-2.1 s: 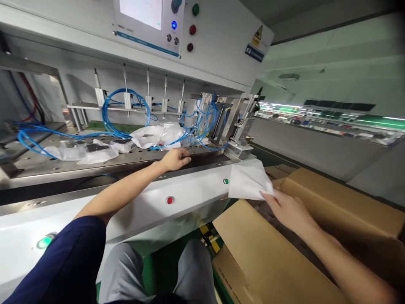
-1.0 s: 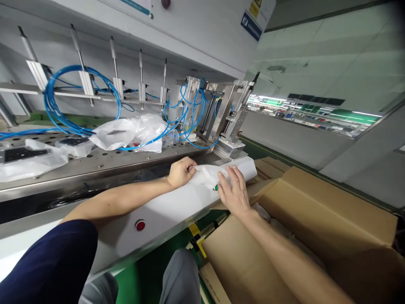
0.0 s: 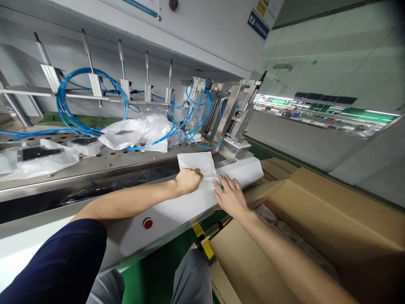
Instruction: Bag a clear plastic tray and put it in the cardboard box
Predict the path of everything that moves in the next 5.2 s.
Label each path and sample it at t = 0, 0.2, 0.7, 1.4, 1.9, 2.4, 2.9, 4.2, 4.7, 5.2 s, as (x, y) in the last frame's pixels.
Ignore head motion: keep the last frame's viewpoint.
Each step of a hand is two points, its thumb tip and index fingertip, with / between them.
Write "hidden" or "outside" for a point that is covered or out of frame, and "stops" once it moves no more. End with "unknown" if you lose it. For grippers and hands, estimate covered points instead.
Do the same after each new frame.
left hand: (196, 180)/(196, 180) (196, 181)/(195, 180) (199, 183)/(195, 183) (200, 182)/(193, 182) (202, 187)/(204, 187) (197, 184)/(197, 185) (197, 183)/(206, 180) (195, 182)/(193, 182) (195, 182)/(193, 182) (198, 183)/(194, 184)
right hand: (217, 191)/(214, 183) (215, 189)/(217, 182) (213, 193)/(217, 181) (210, 196)/(214, 186) (219, 190)/(217, 186) (213, 196)/(211, 186) (213, 196)/(211, 181) (214, 201)/(209, 186) (214, 201)/(209, 186) (215, 196)/(213, 185)

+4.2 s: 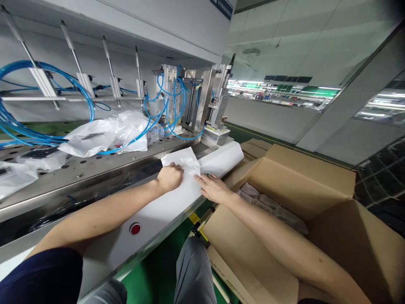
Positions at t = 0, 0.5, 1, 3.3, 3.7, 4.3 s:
clear plastic tray: hidden (215, 131) (215, 131) hidden (230, 153) (195, 175)
left hand: (180, 175)/(178, 176) (180, 175)/(178, 176) (184, 176)/(180, 177) (187, 174)/(182, 174) (187, 173)/(182, 171) (174, 171)/(182, 166)

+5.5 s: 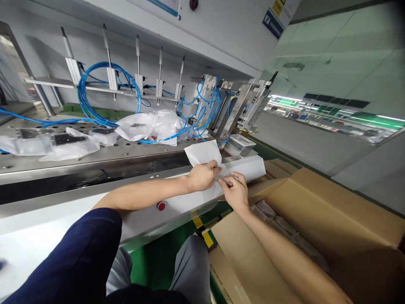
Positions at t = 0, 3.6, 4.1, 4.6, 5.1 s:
white translucent bag: (205, 156) (231, 187) (225, 197) (228, 201) (239, 200)
left hand: (213, 175)/(219, 170) (226, 172)/(223, 175) (229, 184)/(228, 186) (230, 191)/(233, 193) (234, 192)/(235, 187)

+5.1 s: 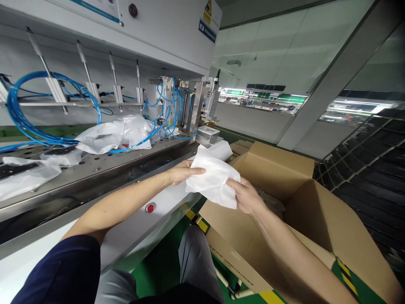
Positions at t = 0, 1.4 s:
white translucent bag: (213, 177) (275, 200)
left hand: (207, 172)/(208, 169) (229, 212)/(229, 189)
right hand: (223, 179)/(221, 176) (289, 200)/(282, 197)

